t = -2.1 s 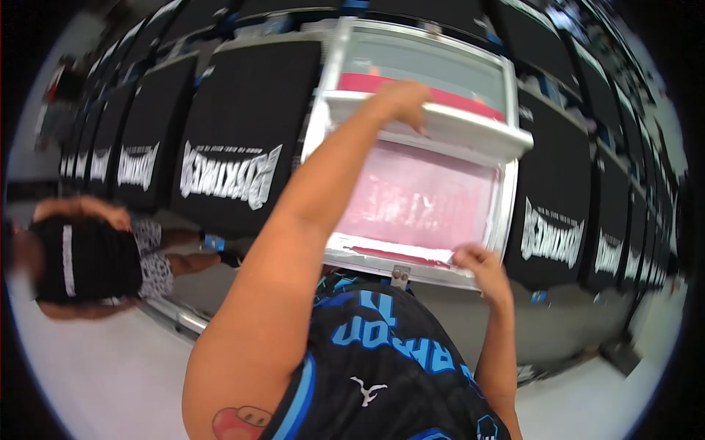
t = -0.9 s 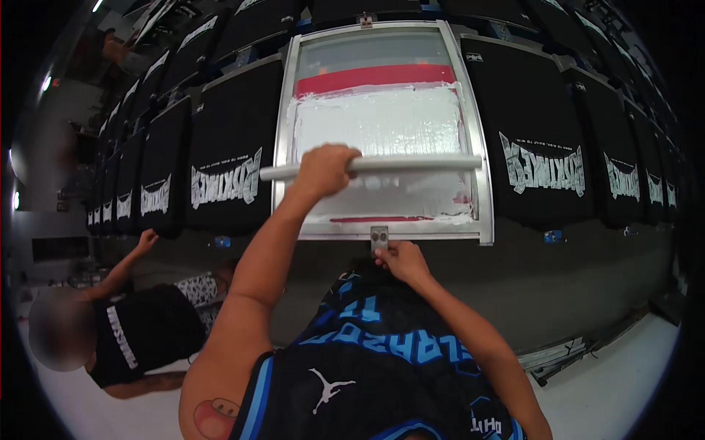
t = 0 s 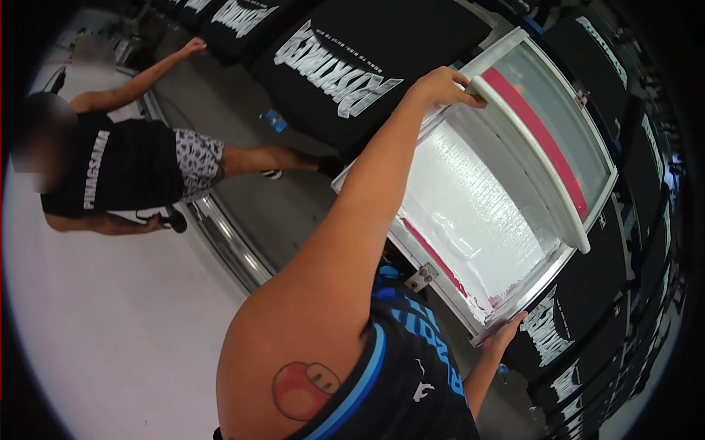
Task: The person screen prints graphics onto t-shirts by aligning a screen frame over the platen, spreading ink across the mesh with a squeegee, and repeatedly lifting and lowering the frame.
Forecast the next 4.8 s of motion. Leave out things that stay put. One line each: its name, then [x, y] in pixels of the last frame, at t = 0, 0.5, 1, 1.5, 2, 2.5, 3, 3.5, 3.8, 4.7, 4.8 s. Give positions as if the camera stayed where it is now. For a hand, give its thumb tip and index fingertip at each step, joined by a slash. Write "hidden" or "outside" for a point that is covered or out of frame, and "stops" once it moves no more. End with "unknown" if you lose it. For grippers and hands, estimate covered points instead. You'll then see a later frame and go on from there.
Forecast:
aluminum screen printing frame: [485, 181] [494, 197] [503, 206] [517, 202] [515, 200] stops
long metal squeegee: [529, 159] [542, 185] [527, 199] [541, 200] [539, 195] [542, 204] [544, 198] [538, 205] [533, 201] [456, 279] [465, 265]
left hand: [481, 111]/[471, 92] [496, 134]/[477, 105] [479, 142]/[477, 128] [505, 148]/[497, 132] [498, 144]/[500, 117] [502, 149]/[509, 133] [505, 145]/[514, 129] [500, 150]/[509, 136] [493, 151]/[504, 143] [416, 229]/[418, 227] [430, 214]/[429, 215]
right hand: [525, 311]/[511, 303] [531, 322]/[515, 312] [517, 327]/[500, 321] [530, 314]/[512, 312] [493, 319]/[490, 317] [436, 295]/[434, 293] [435, 296]/[433, 293] [438, 298]/[436, 295] [549, 267]/[573, 251] [494, 326]/[499, 318] [503, 316]/[508, 308]

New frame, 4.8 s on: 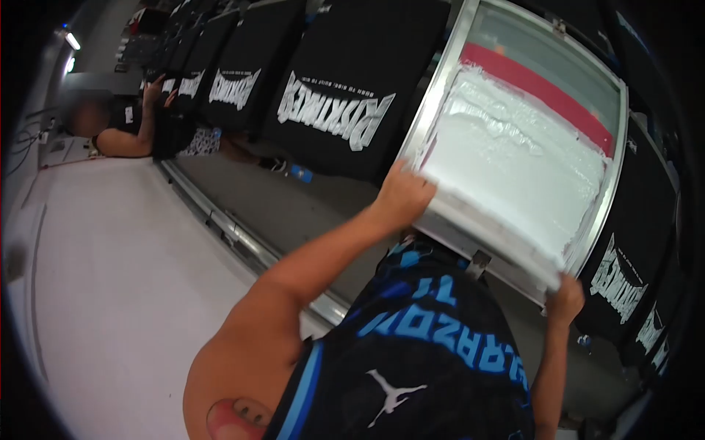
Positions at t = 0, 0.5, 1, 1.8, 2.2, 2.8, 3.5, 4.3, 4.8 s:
long metal squeegee: [490, 233] [483, 248] [504, 213] [493, 227] [543, 120] [551, 133] [535, 171] [493, 248] [494, 242]
left hand: [425, 189]/[426, 190] [406, 197]/[413, 196] [420, 162]/[427, 157] [417, 177]/[423, 175] [514, 108]/[517, 100] [529, 129]/[540, 117] [510, 168]/[526, 155] [478, 238]/[491, 237] [419, 191]/[424, 191]
right hand: [559, 281]/[562, 270] [550, 288]/[551, 277] [567, 264]/[573, 253] [557, 271]/[559, 264] [594, 184]/[608, 163] [459, 269]/[458, 271] [460, 270]/[458, 270] [554, 296]/[561, 280] [555, 277]/[556, 268]

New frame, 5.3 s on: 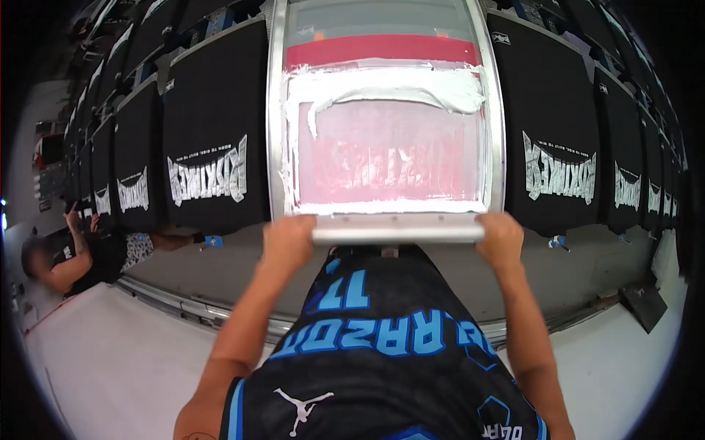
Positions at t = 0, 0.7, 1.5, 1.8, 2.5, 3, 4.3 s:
aluminum screen printing frame: [383, 108] [383, 108] [383, 108] [384, 108] [384, 104] [381, 112] [516, 113]
long metal squeegee: [397, 228] [393, 223] [391, 55] [395, 82] [400, 161] [387, 80] [569, 100]
left hand: [302, 219]/[307, 218] [303, 217]/[306, 215] [372, 68]/[375, 46] [377, 92]/[382, 74] [374, 174]/[380, 152] [285, 100]/[281, 77] [528, 91]/[512, 82]
right hand: [483, 224]/[481, 210] [480, 213]/[476, 210] [416, 256]/[414, 257] [385, 256]/[383, 255] [389, 260]/[386, 258] [470, 243]/[467, 227] [619, 202]/[604, 211]

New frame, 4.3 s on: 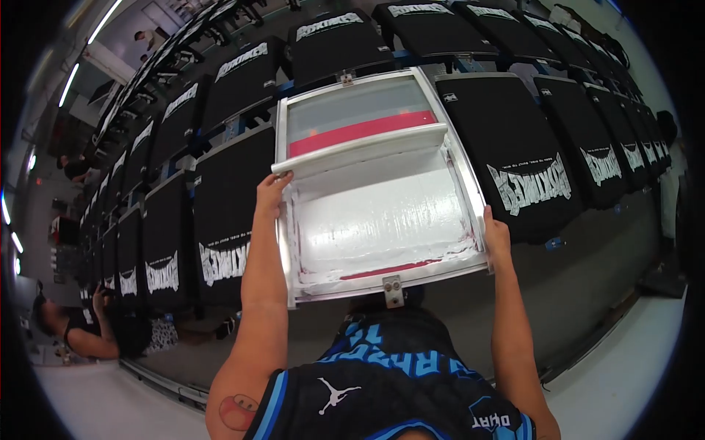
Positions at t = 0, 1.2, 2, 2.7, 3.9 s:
left hand: [292, 175]/[287, 173] [301, 173]/[291, 159] stops
right hand: [485, 208]/[480, 229] [552, 234]/[566, 182] [574, 305]/[580, 294] [589, 307]/[595, 296] [436, 304]/[433, 300]

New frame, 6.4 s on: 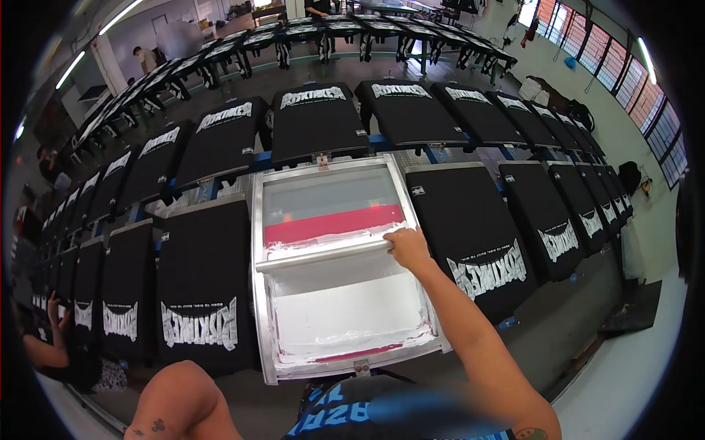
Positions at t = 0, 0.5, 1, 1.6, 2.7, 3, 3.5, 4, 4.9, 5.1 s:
long metal squeegee: hidden hidden [330, 258] [329, 254] [345, 314] [356, 356] [347, 293] [356, 342] [341, 254] [342, 251]

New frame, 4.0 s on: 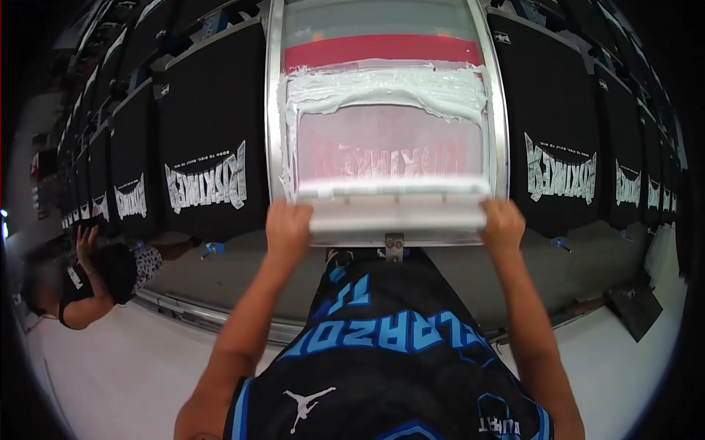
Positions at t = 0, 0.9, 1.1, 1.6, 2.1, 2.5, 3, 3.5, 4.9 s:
long metal squeegee: [394, 214] [392, 86] [394, 83] [398, 120] [395, 186] [391, 153] [376, 222] [390, 111] [383, 84]
left hand: [302, 217]/[307, 211] [338, 96]/[337, 80] [378, 93]/[382, 74] [372, 126]/[386, 110] [370, 196]/[383, 178] [373, 154]/[383, 146] [369, 228]/[372, 219] [301, 118]/[299, 117] [346, 91]/[345, 77]
right hand: [488, 210]/[484, 205] [482, 104]/[484, 76] [441, 207]/[447, 199] [392, 260]/[390, 259] [391, 260]/[389, 257] [437, 233]/[449, 212] [481, 222]/[477, 208] [479, 112]/[478, 106] [475, 99]/[472, 71]

